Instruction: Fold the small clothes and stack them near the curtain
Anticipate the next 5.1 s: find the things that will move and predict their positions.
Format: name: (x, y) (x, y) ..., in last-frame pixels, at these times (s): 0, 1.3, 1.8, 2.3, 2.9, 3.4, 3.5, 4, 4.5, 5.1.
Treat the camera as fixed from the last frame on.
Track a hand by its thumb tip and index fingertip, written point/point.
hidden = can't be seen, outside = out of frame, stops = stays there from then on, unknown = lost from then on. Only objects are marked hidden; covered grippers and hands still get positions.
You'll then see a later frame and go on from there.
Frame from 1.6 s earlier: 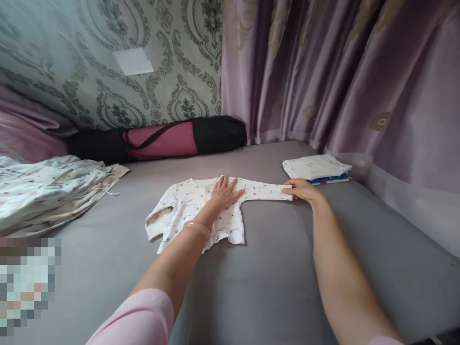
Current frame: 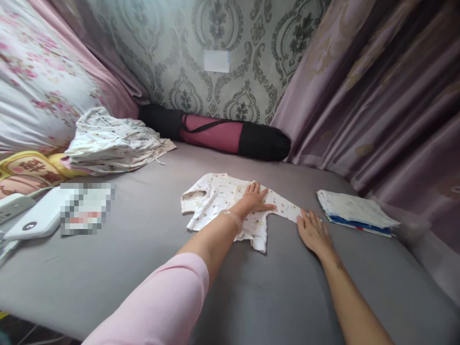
left hand: (278, 208)/(267, 189) (193, 183)/(193, 186) (200, 188)/(193, 187) (191, 196)/(189, 197) (171, 192)/(179, 189) (171, 185)/(166, 187) (171, 184)/(168, 187) (165, 176)/(163, 178) (179, 173)/(180, 170) (211, 178)/(207, 174)
right hand: (300, 218)/(303, 211) (256, 191)/(252, 185) (217, 182)/(222, 175) (214, 182)/(216, 175) (213, 182)/(216, 175) stops

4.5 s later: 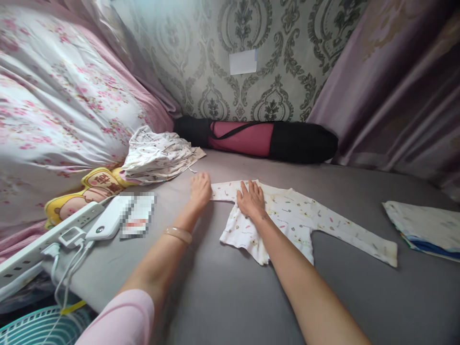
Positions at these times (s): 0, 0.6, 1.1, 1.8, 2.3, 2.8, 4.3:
left hand: (210, 182)/(210, 178) (242, 187)/(236, 182) (211, 188)/(205, 181) (206, 187)/(203, 180) (224, 216)/(220, 222) (233, 237)/(224, 239) (305, 247)/(304, 249)

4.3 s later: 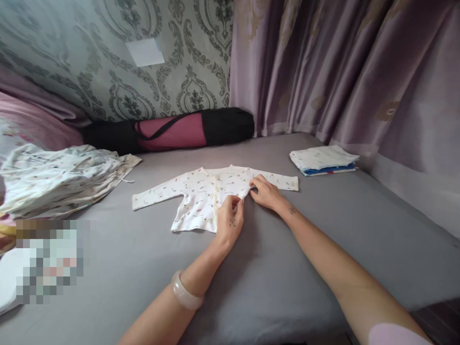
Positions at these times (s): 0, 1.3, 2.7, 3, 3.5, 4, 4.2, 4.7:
left hand: (242, 202)/(243, 203) (283, 259)/(284, 243) (218, 219)/(219, 225) (218, 226)/(221, 230) (177, 236)/(171, 232) (183, 217)/(176, 223) (183, 222)/(178, 217) (184, 221)/(183, 211)
right hand: (252, 191)/(249, 186) (232, 202)/(231, 190) (223, 203)/(222, 206) (218, 215)/(218, 223) (266, 222)/(266, 220) (259, 217)/(263, 221) (255, 214)/(258, 218) (257, 215)/(256, 217)

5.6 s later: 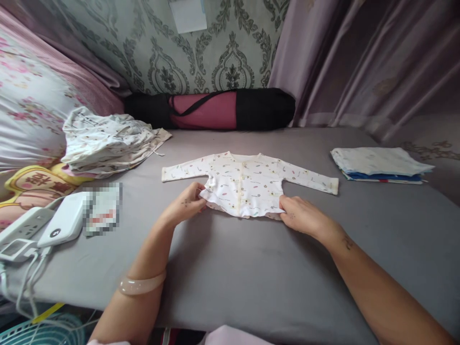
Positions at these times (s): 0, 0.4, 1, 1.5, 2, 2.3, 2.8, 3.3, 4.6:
left hand: (208, 202)/(207, 193) (202, 203)/(197, 197) (187, 211)/(183, 215) (226, 206)/(221, 189) (212, 197)/(215, 194) (202, 188)/(203, 189) (208, 172)/(206, 181) (203, 168)/(204, 170) (243, 189)/(238, 176)
right hand: (284, 211)/(283, 213) (290, 213)/(285, 209) (298, 217)/(295, 219) (250, 207)/(247, 190) (249, 218)/(242, 201) (255, 227)/(249, 228) (217, 197)/(214, 197) (211, 199)/(208, 188) (249, 187)/(252, 175)

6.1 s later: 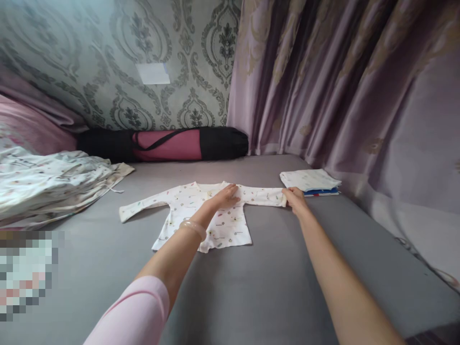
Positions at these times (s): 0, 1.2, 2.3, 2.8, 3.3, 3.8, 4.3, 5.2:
right hand: (282, 191)/(282, 193) (238, 172)/(240, 170) (208, 179)/(210, 181) (213, 189)/(208, 188) (209, 188)/(205, 187) (211, 198)/(208, 193) (214, 197)/(222, 188) (242, 184)/(238, 184)

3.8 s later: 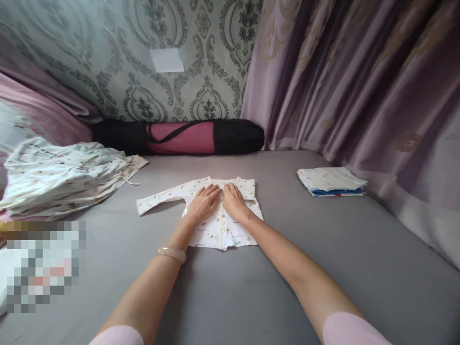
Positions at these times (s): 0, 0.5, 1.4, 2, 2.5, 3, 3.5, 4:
left hand: (218, 198)/(223, 190) (220, 199)/(223, 190) (219, 198)/(221, 190) (219, 198)/(221, 190) (220, 198)/(222, 189) (219, 198)/(221, 189) (219, 197)/(219, 187) (214, 196)/(215, 185)
right hand: (227, 194)/(223, 189) (230, 194)/(237, 184) (257, 181)/(253, 180) (258, 181)/(255, 182) (223, 196)/(228, 185) (243, 193)/(249, 183) (237, 192)/(241, 182) (221, 194)/(222, 184)

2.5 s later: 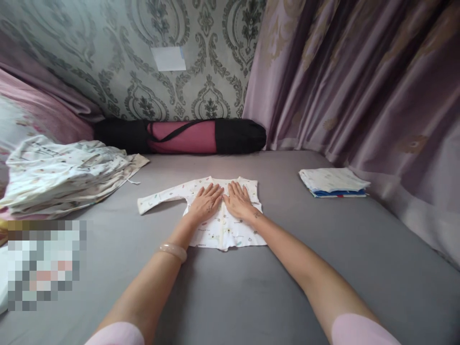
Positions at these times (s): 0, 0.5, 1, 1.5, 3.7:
right hand: (224, 195)/(229, 185) (244, 193)/(250, 183) (238, 192)/(242, 182) (222, 194)/(222, 183) (186, 190)/(195, 180)

